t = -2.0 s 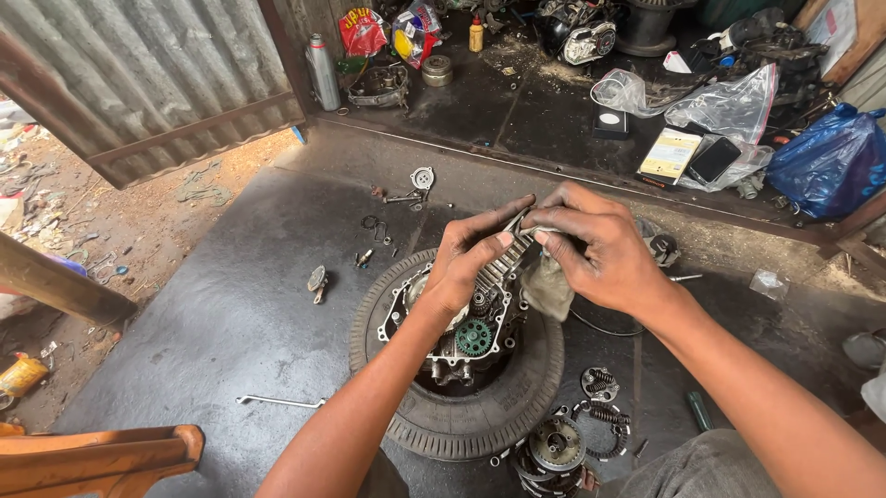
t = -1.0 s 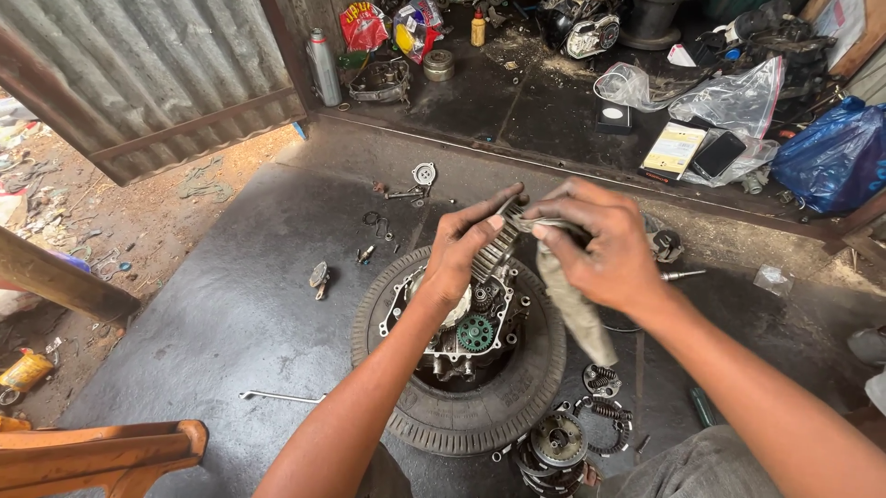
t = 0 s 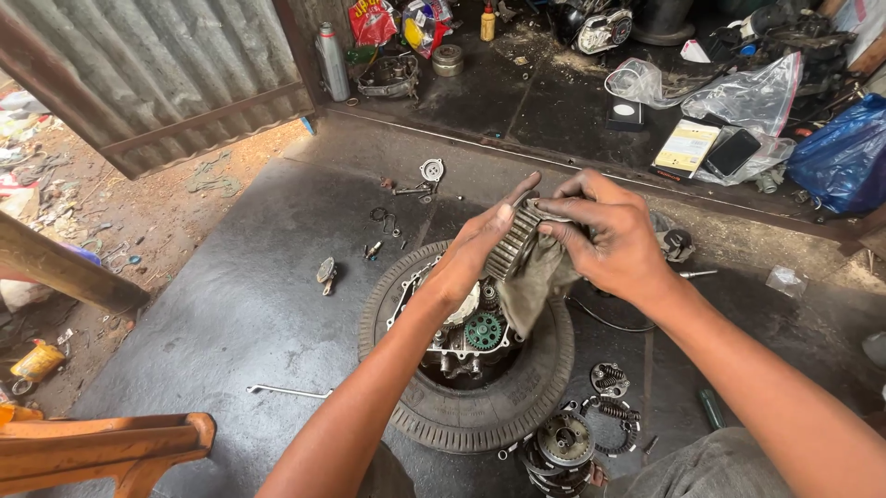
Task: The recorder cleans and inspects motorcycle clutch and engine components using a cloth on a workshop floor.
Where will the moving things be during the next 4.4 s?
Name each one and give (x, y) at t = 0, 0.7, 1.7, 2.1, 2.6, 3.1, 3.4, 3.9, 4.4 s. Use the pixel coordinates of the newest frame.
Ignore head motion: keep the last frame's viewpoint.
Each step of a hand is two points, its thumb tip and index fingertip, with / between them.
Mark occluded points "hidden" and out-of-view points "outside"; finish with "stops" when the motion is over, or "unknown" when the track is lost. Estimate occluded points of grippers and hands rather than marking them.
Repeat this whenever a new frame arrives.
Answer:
ribbed metal clutch hub: (512, 242) (516, 250) (510, 256) (522, 252) (518, 254) stops
dirty grey-green cloth: (533, 284) (549, 289) (535, 292) (551, 301) (539, 273) (534, 281) (547, 286) (554, 296) (559, 285)
left hand: (509, 206)/(532, 181) (522, 222)/(536, 195) (517, 216)/(532, 199) (527, 222)/(534, 202) (526, 221)/(534, 204) (528, 222)/(535, 202) (524, 220)/(532, 201) (533, 226)/(534, 204) (535, 228)/(539, 204)
right hand: (543, 233)/(535, 206) (557, 235)/(539, 220) (551, 246)/(529, 228) (545, 227)/(545, 216) (543, 237)/(538, 221) (543, 231)/(540, 217) (540, 237)/(538, 226) (539, 234)/(539, 227) (553, 244)/(552, 232)

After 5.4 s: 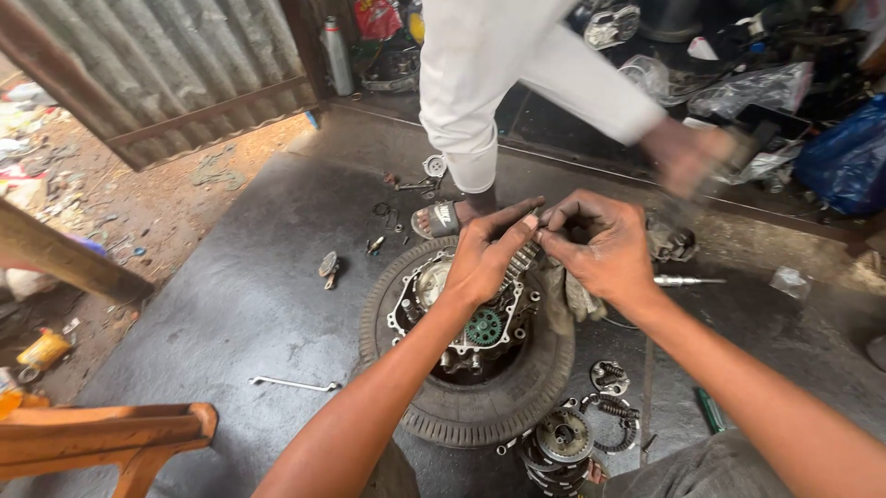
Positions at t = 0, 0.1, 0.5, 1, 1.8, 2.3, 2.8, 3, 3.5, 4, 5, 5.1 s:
dirty grey-green cloth: (570, 292) (546, 288) (547, 290) (553, 287) (572, 291) (572, 292) (553, 287) (572, 299) (551, 291) (565, 291) (549, 297) (542, 290)
left hand: (531, 221)/(539, 202) (530, 219)/(539, 200) (510, 204)/(532, 191) (515, 219)/(538, 191) (536, 230)/(542, 191) (547, 234)/(546, 198) (542, 231)/(545, 197) (537, 225)/(540, 192) (518, 217)/(533, 183) (539, 229)/(540, 196) stops
right hand: (540, 235)/(550, 233) (543, 237)/(552, 234) (536, 240)/(528, 205) (549, 243)/(549, 216) (545, 227)/(547, 210) (552, 230)/(552, 217) (553, 240)/(545, 222) (553, 242)/(541, 221) (554, 227)/(544, 214) (555, 230)/(546, 215) (546, 243)/(538, 220) (547, 244)/(539, 223)

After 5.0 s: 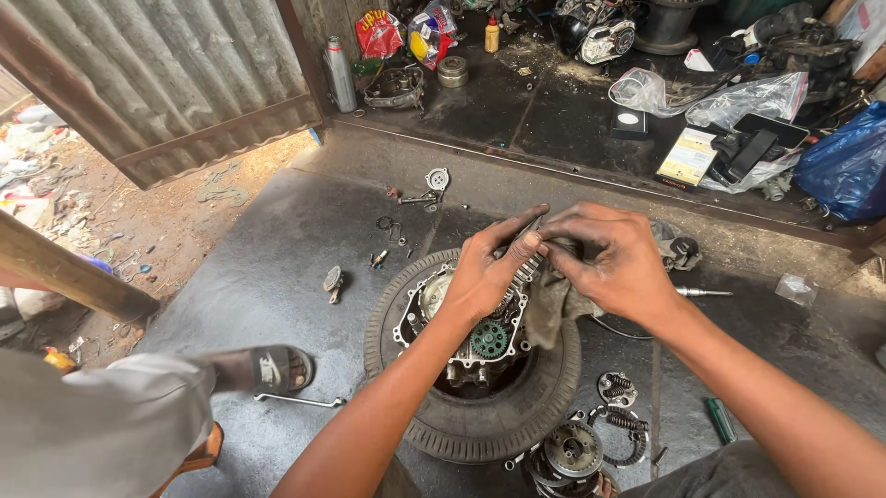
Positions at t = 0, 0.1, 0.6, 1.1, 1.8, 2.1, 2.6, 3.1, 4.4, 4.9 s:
ribbed metal clutch hub: (525, 268) (525, 269) (527, 270) (522, 267) (522, 271) (520, 268) (524, 274) (510, 260) (506, 269) (523, 260)
dirty grey-green cloth: (552, 307) (546, 301) (569, 311) (568, 306) (569, 304) (562, 312) (564, 319) (521, 308) (538, 302) (553, 301)
left hand: (539, 239)/(543, 208) (538, 239)/(542, 209) (542, 243)/(544, 213) (535, 234)/(541, 209) (537, 234)/(544, 218) (532, 232)/(541, 220) (543, 238)/(540, 222) (519, 219)/(529, 211) (508, 212)/(528, 208) (521, 237)/(541, 198)
right hand: (548, 254)/(540, 232) (550, 255)/(542, 234) (553, 257)/(546, 238) (552, 258)/(539, 239) (559, 269)/(552, 252) (547, 261)/(541, 244) (543, 259)/(539, 248) (529, 267)/(525, 240) (519, 267)/(521, 231) (552, 240)/(547, 222)

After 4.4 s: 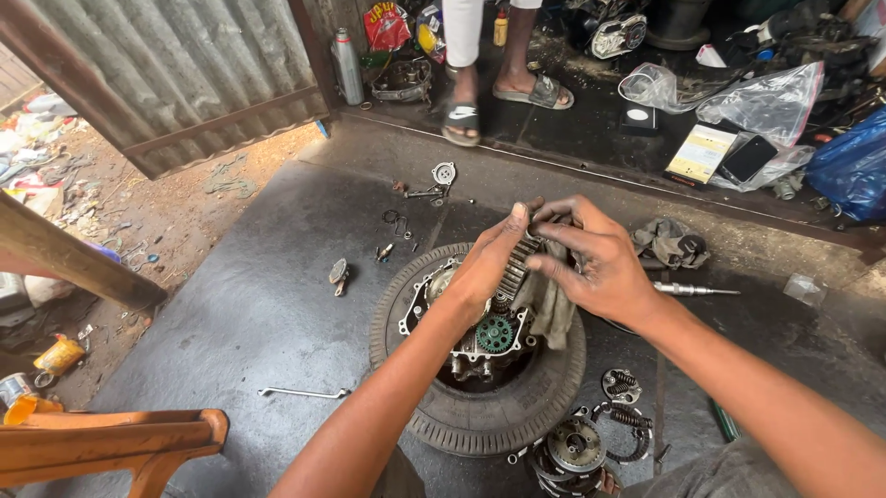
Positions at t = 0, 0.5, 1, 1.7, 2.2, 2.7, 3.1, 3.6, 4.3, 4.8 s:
ribbed metal clutch hub: (516, 266) (535, 257) (548, 254) (541, 251) (539, 253) (547, 253) (544, 260) (532, 263) (522, 266) (535, 258)
dirty grey-green cloth: (550, 300) (564, 300) (582, 278) (586, 281) (559, 288) (573, 302) (579, 303) (556, 300) (551, 306) (563, 285)
left hand: (521, 208)/(540, 205) (535, 234)/(554, 195) (556, 252)/(561, 197) (555, 247)/(555, 198) (552, 241)/(551, 196) (558, 249)/(558, 198) (555, 247)/(559, 205) (544, 235)/(553, 202) (529, 215)/(553, 207) (542, 227)/(556, 207)
right hand: (530, 264)/(534, 228) (564, 237)/(560, 220) (571, 236)/(565, 216) (567, 239)/(564, 229) (570, 231)/(568, 218) (575, 236)/(569, 222) (577, 250)/(566, 238) (561, 246)/(552, 230) (558, 258)/(544, 231) (583, 224)/(589, 213)

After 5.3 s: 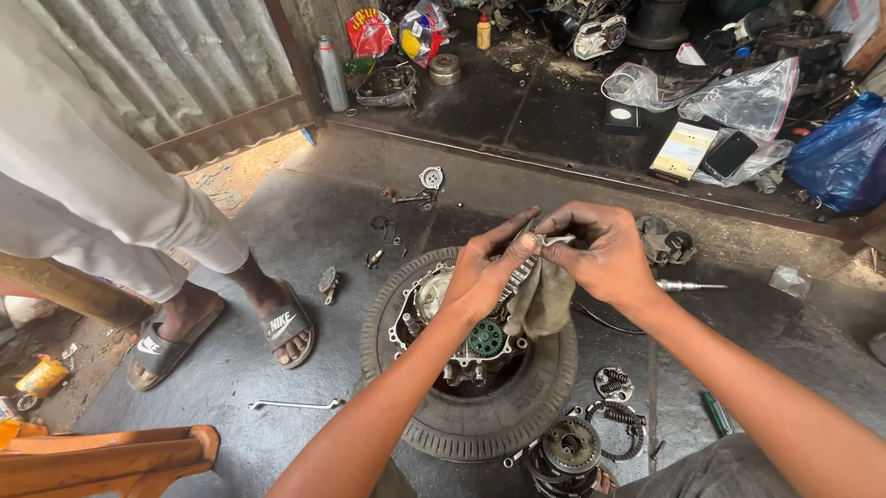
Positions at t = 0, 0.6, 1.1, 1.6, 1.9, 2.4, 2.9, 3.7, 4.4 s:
ribbed metal clutch hub: (519, 270) (512, 269) (507, 255) (511, 262) (504, 257) (510, 263) (509, 257) (512, 262) (506, 268)
dirty grey-green cloth: (544, 295) (535, 316) (548, 303) (538, 296) (521, 311) (548, 309) (558, 304) (550, 310) (522, 313)
left hand: (534, 237)/(533, 209) (526, 229)/(527, 210) (512, 222)/(520, 199) (518, 240)/(520, 202) (506, 233)/(508, 199) (513, 236)/(514, 204) (514, 235)/(513, 201) (519, 235)/(518, 203) (513, 231)/(515, 206)
right hand: (537, 247)/(539, 235) (538, 251)/(533, 238) (548, 240)/(543, 229) (539, 242)/(533, 227) (539, 250)/(522, 233) (535, 251)/(524, 231) (554, 245)/(537, 231) (537, 249)/(529, 232) (525, 259)/(521, 234)

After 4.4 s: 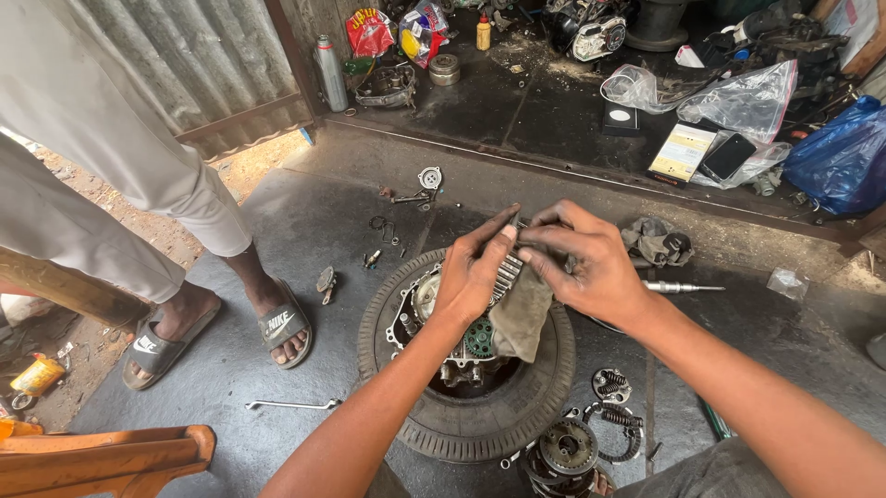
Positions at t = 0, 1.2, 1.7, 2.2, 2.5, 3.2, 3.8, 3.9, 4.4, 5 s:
dirty grey-green cloth: (522, 313) (546, 314) (527, 312) (517, 307) (516, 311) (520, 307) (518, 313) (518, 320) (524, 317) (527, 314)
left hand: (512, 232)/(515, 207) (516, 240)/(530, 214) (516, 237)/(527, 221) (513, 227)/(524, 213) (513, 226)/(526, 219) (511, 225)/(522, 217) (523, 236)/(525, 226) (524, 236)/(529, 225) (519, 230)/(522, 227) (528, 242)/(525, 231)
right hand: (524, 259)/(521, 234) (546, 263)/(540, 248) (543, 270)/(534, 254) (534, 251)/(525, 235) (535, 258)/(531, 241) (532, 270)/(523, 234) (535, 257)/(538, 240) (535, 258)/(532, 240) (528, 272)/(523, 236) (545, 277)/(544, 262)

